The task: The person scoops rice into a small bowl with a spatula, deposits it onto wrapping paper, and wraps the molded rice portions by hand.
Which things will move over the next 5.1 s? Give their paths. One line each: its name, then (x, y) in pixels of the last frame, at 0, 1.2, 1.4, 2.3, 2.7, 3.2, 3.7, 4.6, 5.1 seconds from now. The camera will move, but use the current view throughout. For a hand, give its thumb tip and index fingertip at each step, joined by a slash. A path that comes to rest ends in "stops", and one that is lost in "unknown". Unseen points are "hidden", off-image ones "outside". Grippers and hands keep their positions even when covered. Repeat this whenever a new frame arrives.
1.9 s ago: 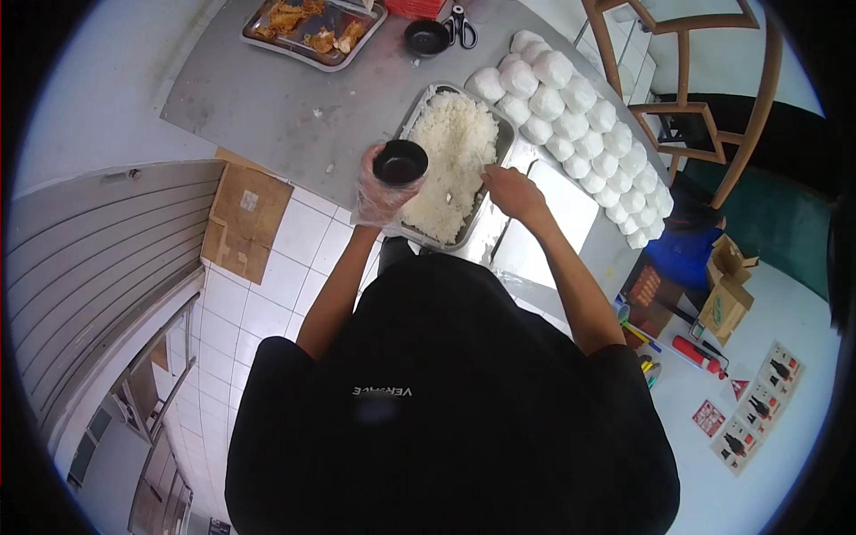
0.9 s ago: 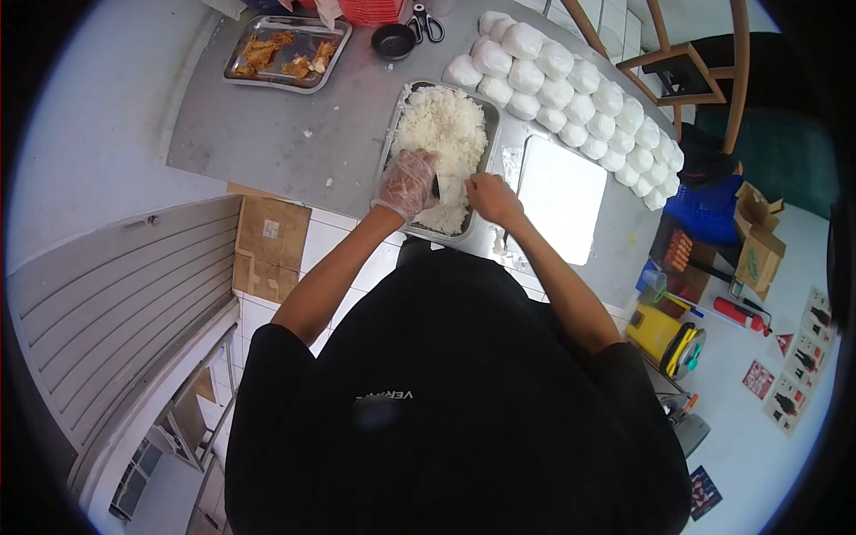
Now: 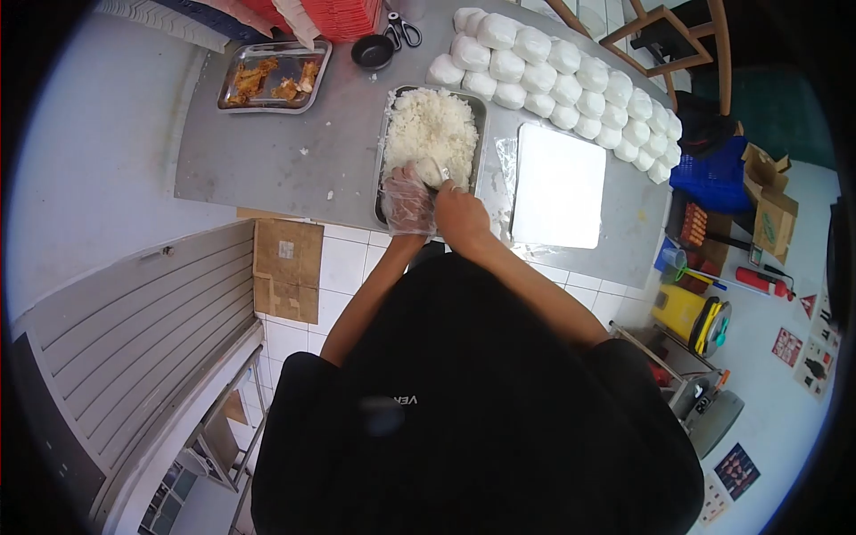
small black bowl: (427, 182) (432, 188) (424, 181) (418, 192) (424, 195) (502, 193) (574, 192) (640, 209) (643, 217)
white rice spatula: (440, 175) (446, 175) (435, 181) (443, 194) (436, 196) (429, 163) stops
molded rice portion: (427, 173) (430, 193) (419, 185) (415, 190) (423, 194) (523, 194) (574, 199) (635, 207) (635, 207)
left hand: (431, 187)/(410, 163) (449, 216)/(424, 155) (442, 207)/(410, 150) (442, 211)/(405, 169) (441, 218)/(407, 172) (526, 225)/(476, 159) (558, 218)/(536, 190) (525, 224)/(518, 222) (511, 216)/(506, 215)
right hand: (447, 202)/(450, 195) (462, 195)/(460, 188) (453, 202)/(452, 193) (459, 215)/(457, 209) (461, 208)/(460, 205) (512, 175)/(483, 173) (562, 203)/(571, 177) (631, 208)/(651, 200) (589, 237)/(588, 224)

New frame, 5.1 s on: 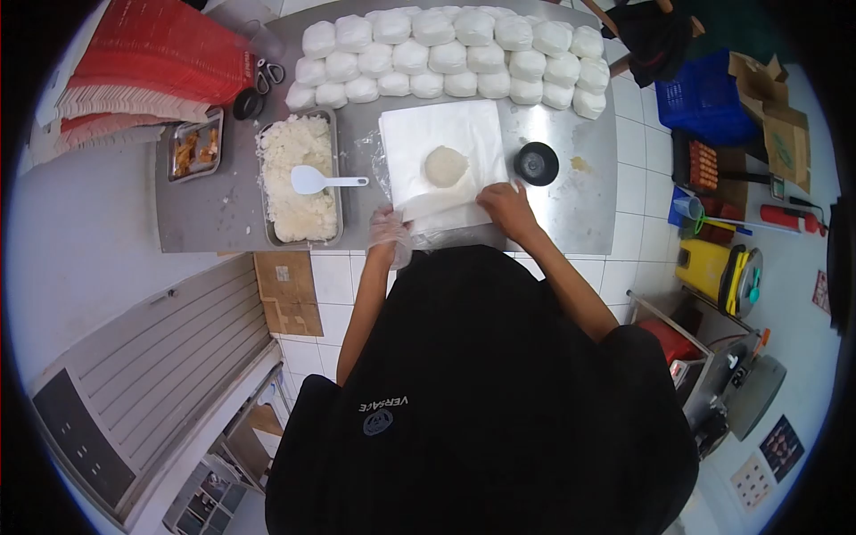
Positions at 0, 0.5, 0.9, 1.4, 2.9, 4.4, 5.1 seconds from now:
left hand: (399, 207)/(399, 207) (411, 160)/(407, 161) (417, 162)/(412, 161) (462, 203)/(447, 178) (444, 178)/(449, 161) (426, 164)/(422, 161) (426, 160)/(421, 159)
right hand: (483, 208)/(479, 193) (479, 156)/(483, 155) (478, 155)/(486, 152) (481, 160)/(485, 157) (487, 141)/(478, 133) (468, 159)/(474, 153) (475, 161)/(469, 145)

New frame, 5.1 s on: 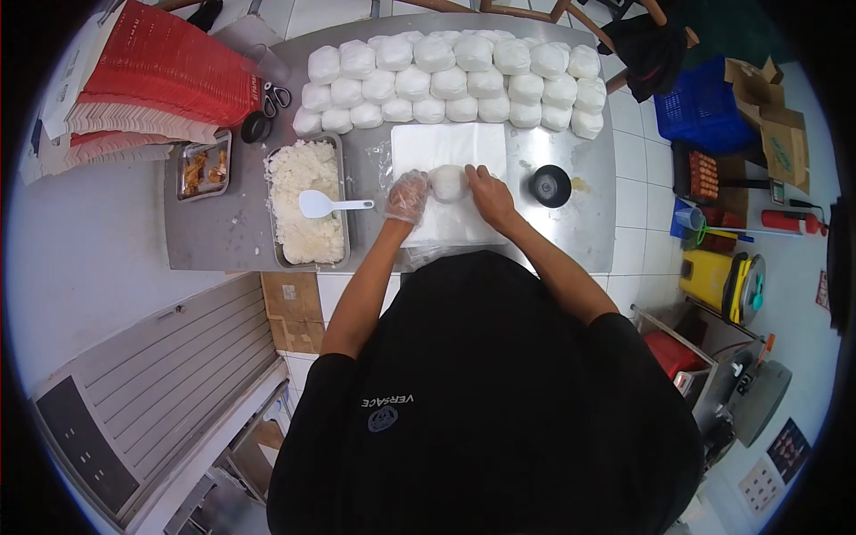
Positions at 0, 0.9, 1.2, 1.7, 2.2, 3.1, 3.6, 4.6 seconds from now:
small black bowl: (550, 186) (550, 186) (550, 186) (550, 186) (550, 186) (262, 243) (275, 240) (280, 232)
white rice spatula: (325, 205) (325, 205) (325, 205) (325, 205) (325, 205) (312, 210) (315, 212) (314, 179)
white wrapping paper sheet: (448, 183) (441, 178) (450, 184) (580, 79) (579, 63) stops
molded rice portion: (448, 183) (442, 178) (451, 184) (580, 79) hidden hidden hidden hidden
left hand: (429, 185)/(424, 184) (422, 161)/(436, 151) (432, 156)/(448, 155) (441, 151)/(438, 146) (439, 174)/(438, 172) (271, 245)/(240, 239) (264, 243)/(247, 246) (265, 238)/(247, 238)
right hand: (476, 185)/(471, 170) (463, 156)/(465, 155) (463, 159)/(448, 167) (584, 69)/(606, 79) (591, 120)/(608, 124) (321, 214)/(330, 206) (318, 229)/(329, 215) (325, 185)/(323, 179)

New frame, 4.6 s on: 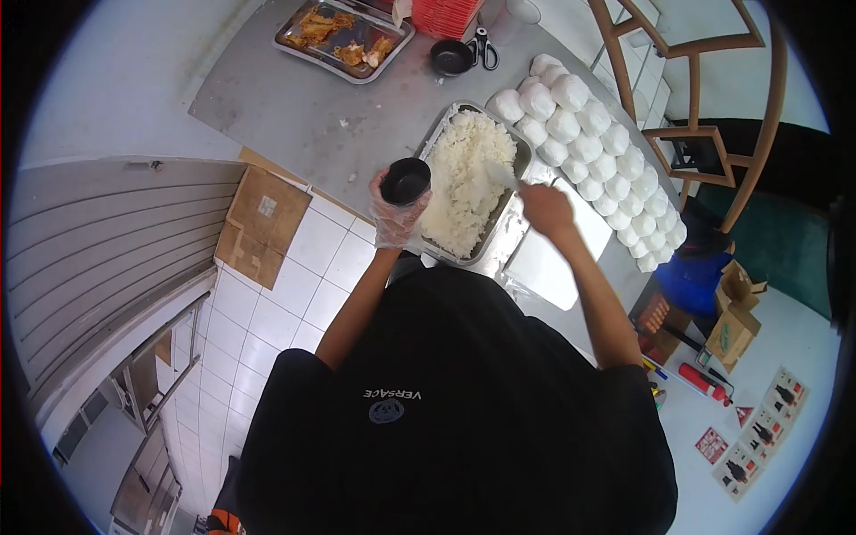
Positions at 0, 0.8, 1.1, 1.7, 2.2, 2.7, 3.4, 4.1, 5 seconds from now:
small black bowl: (405, 182) (413, 185) (408, 202) (424, 189) (441, 206) (457, 223) (453, 225) (450, 207) (460, 218)
white rice spatula: (503, 175) hidden hidden hidden hidden (474, 207) (468, 211) (502, 191) (464, 207)
left hand: (430, 195)/(389, 170) (437, 199)/(394, 175) (433, 219)/(380, 190) (444, 212)/(434, 195) (453, 208)/(452, 194) (466, 241)/(449, 199) (445, 233)/(454, 193) (461, 229)/(434, 177) (456, 240)/(450, 180)
right hand: (528, 200)/(523, 189) (508, 226)/(494, 214) (490, 186)/(490, 181) (495, 181)/(496, 174) (493, 197)/(497, 190) (489, 228)/(492, 219) (478, 217)/(488, 220) (520, 217)/(519, 202) (487, 219)/(482, 212)

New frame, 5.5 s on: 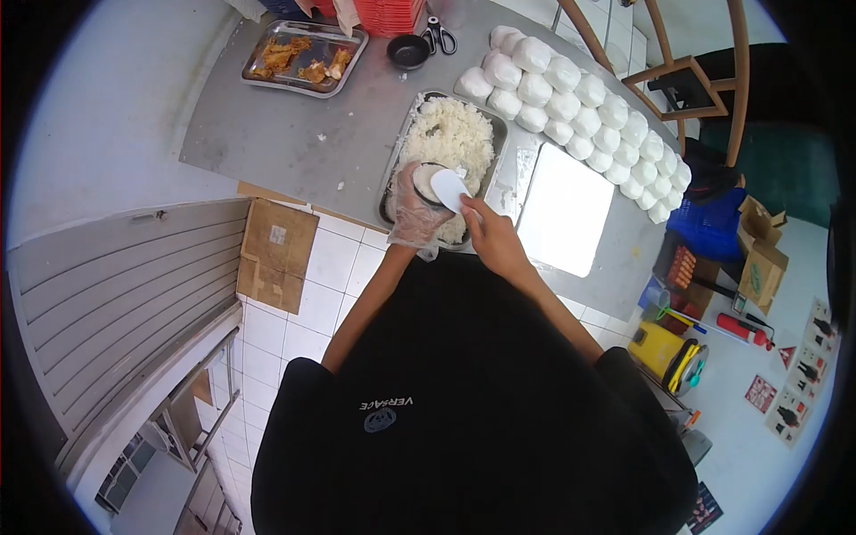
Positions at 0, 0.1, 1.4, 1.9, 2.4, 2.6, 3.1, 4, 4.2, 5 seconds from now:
small black bowl: (431, 185) (441, 199) (597, 227) (655, 243) (671, 256) stops
white wrapping paper sheet: (564, 210) (564, 210) (564, 210) (570, 216) (575, 216) (576, 219) (573, 212) (583, 213) stops
molded rice portion: (427, 182) (434, 197) hidden (596, 222) stops
left hand: (460, 208)/(416, 164) (457, 222)/(425, 172) (551, 270)/(539, 230) (531, 244)/(513, 225) (531, 235)/(519, 229) (537, 224)/(522, 215) (559, 205)/(548, 197) (575, 212)/(562, 190) (575, 234)/(577, 204) (572, 230)/(579, 216)
right hand: (467, 213)/(465, 206) (472, 215)/(470, 207) (567, 225)/(581, 206) (620, 226)/(643, 213) (584, 269)/(593, 251) (592, 253)/(590, 249) (604, 233)/(599, 229) (609, 239)/(602, 232) (607, 228)/(600, 229) (614, 231)/(606, 235)

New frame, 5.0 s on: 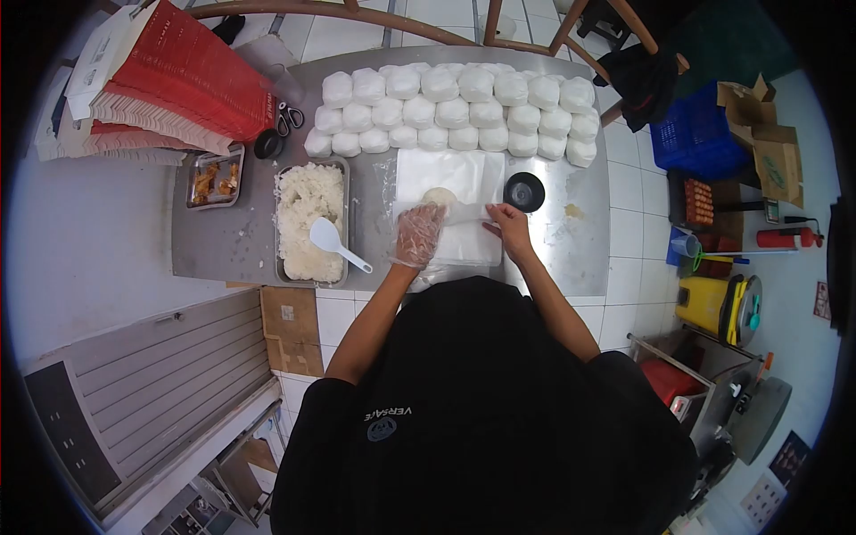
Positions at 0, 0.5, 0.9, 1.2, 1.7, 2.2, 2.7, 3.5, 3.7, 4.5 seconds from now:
left hand: (438, 224)/(442, 207) (434, 221)/(441, 207) (437, 218)/(435, 206) (440, 202)/(428, 161) (434, 219)/(437, 213) (426, 227)/(426, 215) (424, 209)/(420, 207) (422, 211)/(420, 212) (424, 215)/(424, 209) (418, 178)/(435, 177)
right hand: (492, 202)/(490, 211) (474, 174)/(487, 183) (468, 202)/(462, 193) (472, 210)/(464, 207) (460, 226)/(456, 217) (467, 226)/(466, 219) (469, 199)/(475, 197) (465, 211)/(466, 207) (463, 213)/(467, 197) (458, 186)/(458, 188)

